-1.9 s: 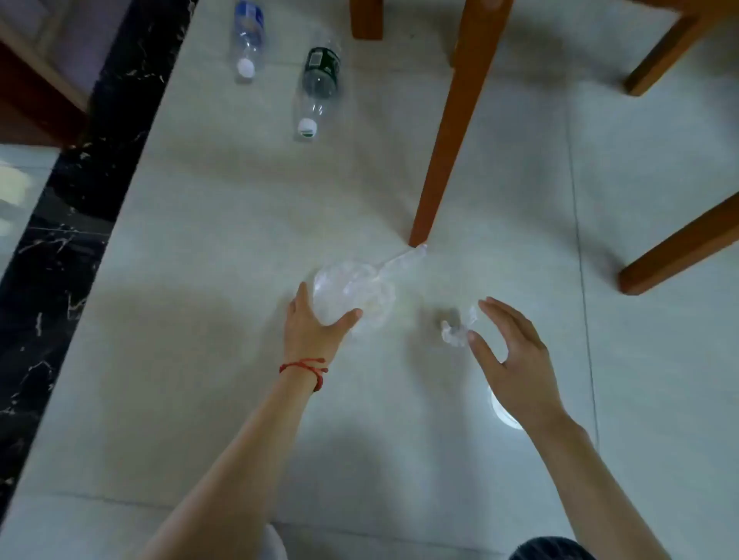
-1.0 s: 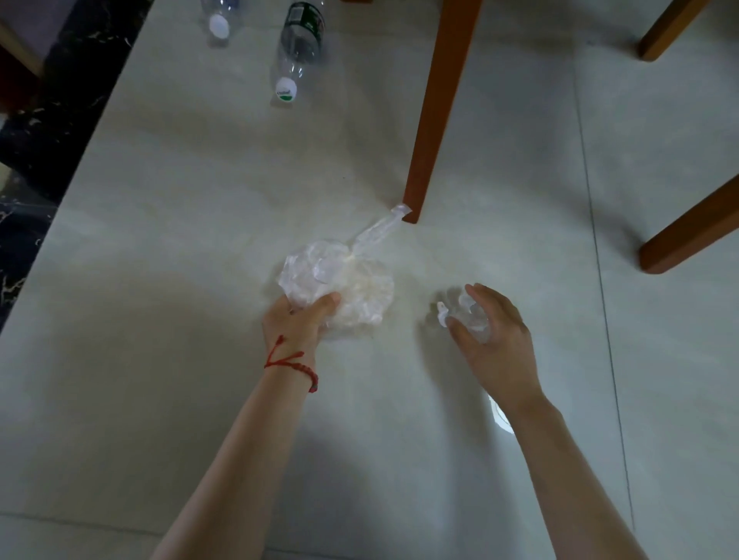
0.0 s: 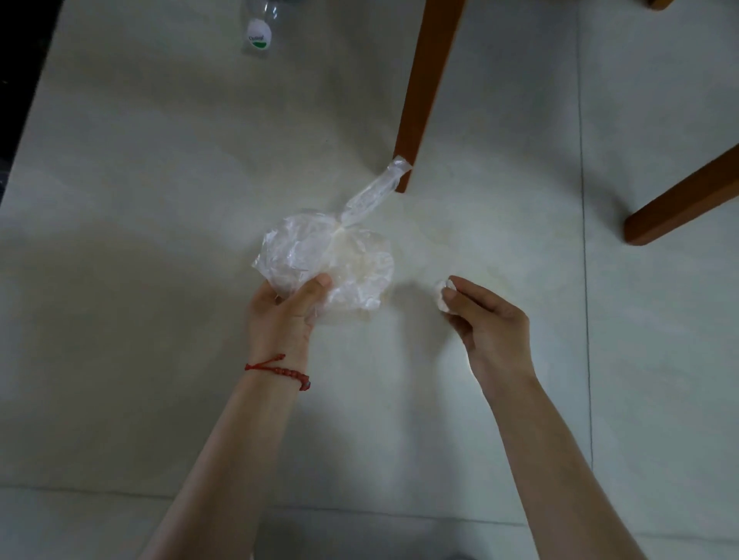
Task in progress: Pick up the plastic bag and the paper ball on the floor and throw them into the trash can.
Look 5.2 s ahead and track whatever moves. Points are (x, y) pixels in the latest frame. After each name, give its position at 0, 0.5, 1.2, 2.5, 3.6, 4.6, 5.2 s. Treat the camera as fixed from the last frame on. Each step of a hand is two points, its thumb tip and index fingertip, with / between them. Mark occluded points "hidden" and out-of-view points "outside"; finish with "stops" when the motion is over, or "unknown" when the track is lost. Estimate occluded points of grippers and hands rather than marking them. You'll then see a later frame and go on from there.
knotted clear plastic bag: (327, 259) (243, 253) hidden hidden hidden hidden hidden
crumpled white paper ball: (445, 296) (486, 305) hidden hidden hidden hidden hidden
left hand: (330, 278)/(321, 265) (262, 290)/(216, 278) unknown
right hand: (441, 293)/(447, 280) (489, 304)/(493, 272) unknown

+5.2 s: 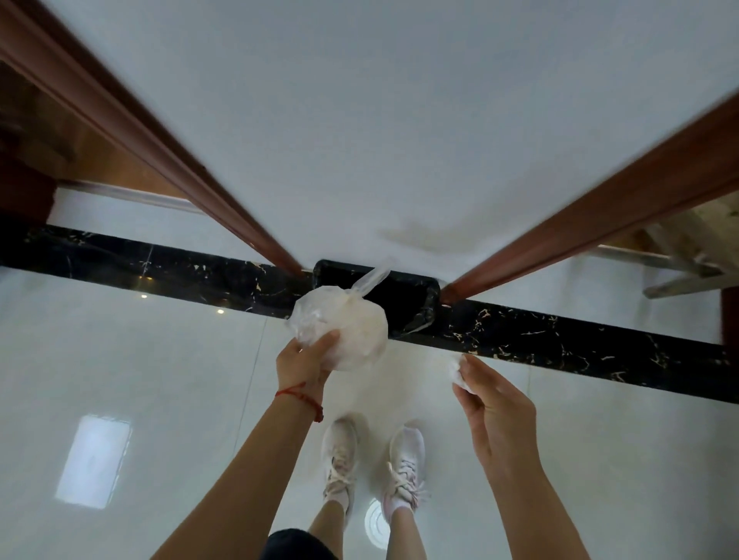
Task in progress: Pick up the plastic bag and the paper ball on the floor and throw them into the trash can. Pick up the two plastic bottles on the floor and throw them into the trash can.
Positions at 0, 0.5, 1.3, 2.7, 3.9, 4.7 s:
knotted clear plastic bag: (341, 323) (369, 298) (341, 299) hidden hidden hidden
crumpled white paper ball: (458, 372) (447, 353) (377, 291) hidden hidden hidden
left hand: (339, 333)/(328, 325) (350, 307)/(342, 302) (319, 347)/(310, 317) (523, 494)/(509, 375) outside unknown
right hand: (460, 365)/(461, 355) (447, 348)/(450, 339) (387, 292)/(392, 291) outside/(717, 511) unknown

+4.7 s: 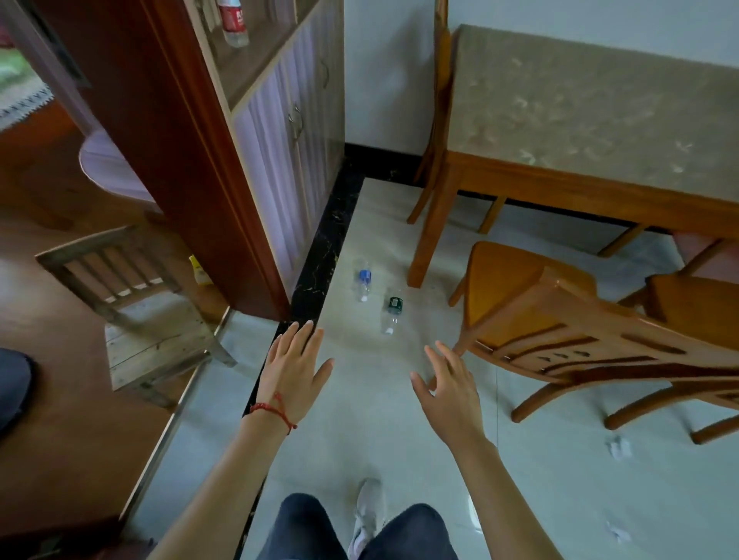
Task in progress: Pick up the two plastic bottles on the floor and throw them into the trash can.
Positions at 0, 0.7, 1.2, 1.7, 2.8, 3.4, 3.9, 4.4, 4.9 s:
clear plastic bottle with blue label: (364, 282) (364, 282) (364, 282) (364, 282) (364, 282) (365, 280) (362, 286) (359, 282) (352, 270)
clear plastic bottle with green label: (393, 312) (393, 312) (393, 312) (393, 312) (393, 312) (393, 312) (393, 309) (390, 301) (386, 278)
left hand: (331, 356)/(318, 325) (346, 222)/(340, 205) (356, 202)/(350, 190) (364, 212)/(358, 204) (364, 282)/(359, 275) (370, 283)/(365, 288) (365, 290)/(365, 292) (362, 287)/(362, 287) (355, 273)/(354, 275)
right hand: (412, 370)/(426, 344) (405, 246)/(419, 237) (408, 221)/(420, 217) (405, 235)/(414, 231) (394, 293)/(402, 287) (396, 301)/(402, 294) (391, 300)/(396, 300) (389, 293)/(390, 295) (386, 269)/(386, 271)

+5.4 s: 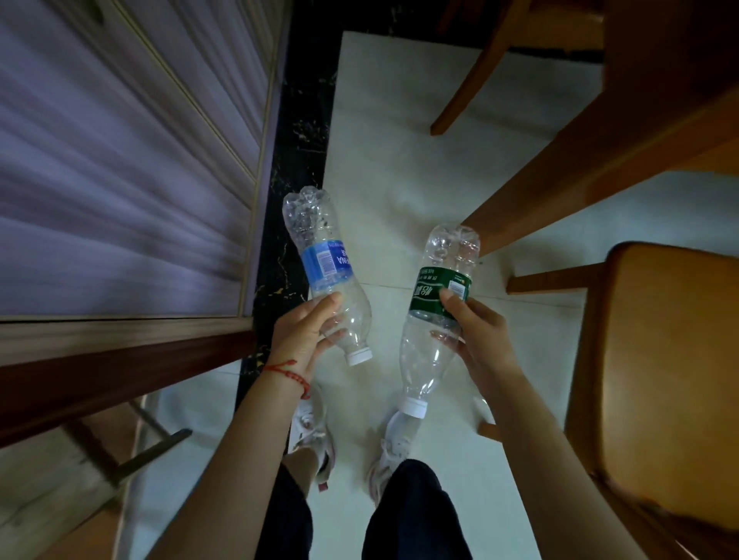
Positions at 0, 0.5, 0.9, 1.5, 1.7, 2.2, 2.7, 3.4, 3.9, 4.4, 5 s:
clear plastic bottle with blue label: (328, 272) (233, 173) hidden outside outside hidden hidden hidden hidden hidden hidden
clear plastic bottle with green label: (436, 314) (533, 313) (703, 379) outside outside hidden outside hidden hidden hidden hidden
left hand: (338, 294)/(338, 293) (290, 256)/(291, 253) (147, 252)/(179, 243) outside/(207, 542) outside outside unknown
right hand: (440, 294)/(436, 297) (557, 251)/(515, 262) (719, 238)/(628, 255) (643, 495)/(563, 402) outside/(467, 539) outside unknown

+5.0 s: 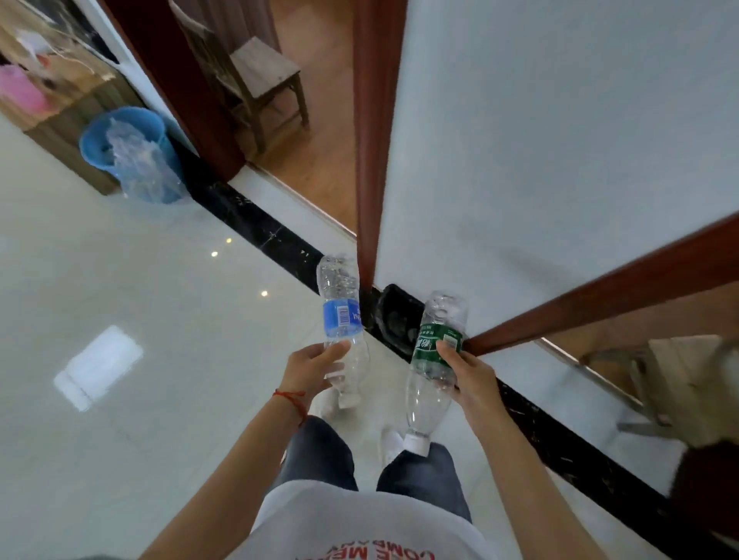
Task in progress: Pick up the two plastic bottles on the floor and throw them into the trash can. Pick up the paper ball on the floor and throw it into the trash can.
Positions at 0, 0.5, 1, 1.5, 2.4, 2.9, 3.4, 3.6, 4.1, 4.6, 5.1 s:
clear plastic bottle with blue label: (343, 327) (367, 315) (387, 323) (396, 331) (416, 324) (416, 324) (416, 324) (416, 324) (416, 324) hidden hidden
clear plastic bottle with green label: (435, 366) (438, 397) (450, 412) (454, 417) (436, 386) (438, 334) (395, 303) stops
left hand: (343, 343)/(341, 346) (369, 317)/(366, 323) (403, 324)/(396, 336) (419, 327)/(411, 341) (392, 331)/(393, 313) (375, 308)/(374, 291) (377, 310)/(379, 293) (382, 313)/(384, 294) (402, 322)/(407, 296) (440, 337)/(455, 312) (451, 436)/(485, 425)
right hand: (433, 346)/(434, 348) (452, 366)/(449, 372) (467, 381)/(464, 386) (473, 387)/(466, 390) (450, 359)/(446, 365) (449, 320)/(438, 330) (422, 333)/(435, 338) (419, 338)/(440, 334) (449, 358)/(476, 349) (475, 402)/(512, 408) (439, 533)/outside

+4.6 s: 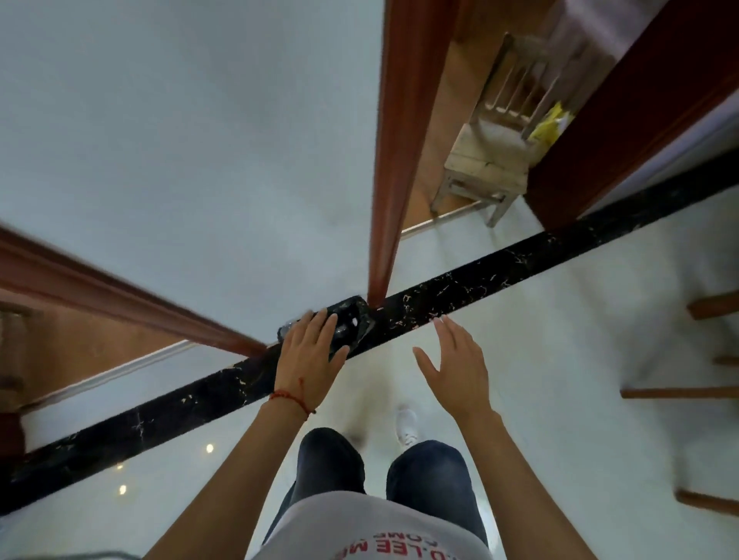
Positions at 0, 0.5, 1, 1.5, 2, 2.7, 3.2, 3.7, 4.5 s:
left hand: (345, 343)/(330, 312) (432, 393)/(438, 355) outside/(622, 539) outside outside outside outside outside outside
right hand: (416, 347)/(437, 318) (502, 455)/(539, 441) outside outside outside outside outside outside outside

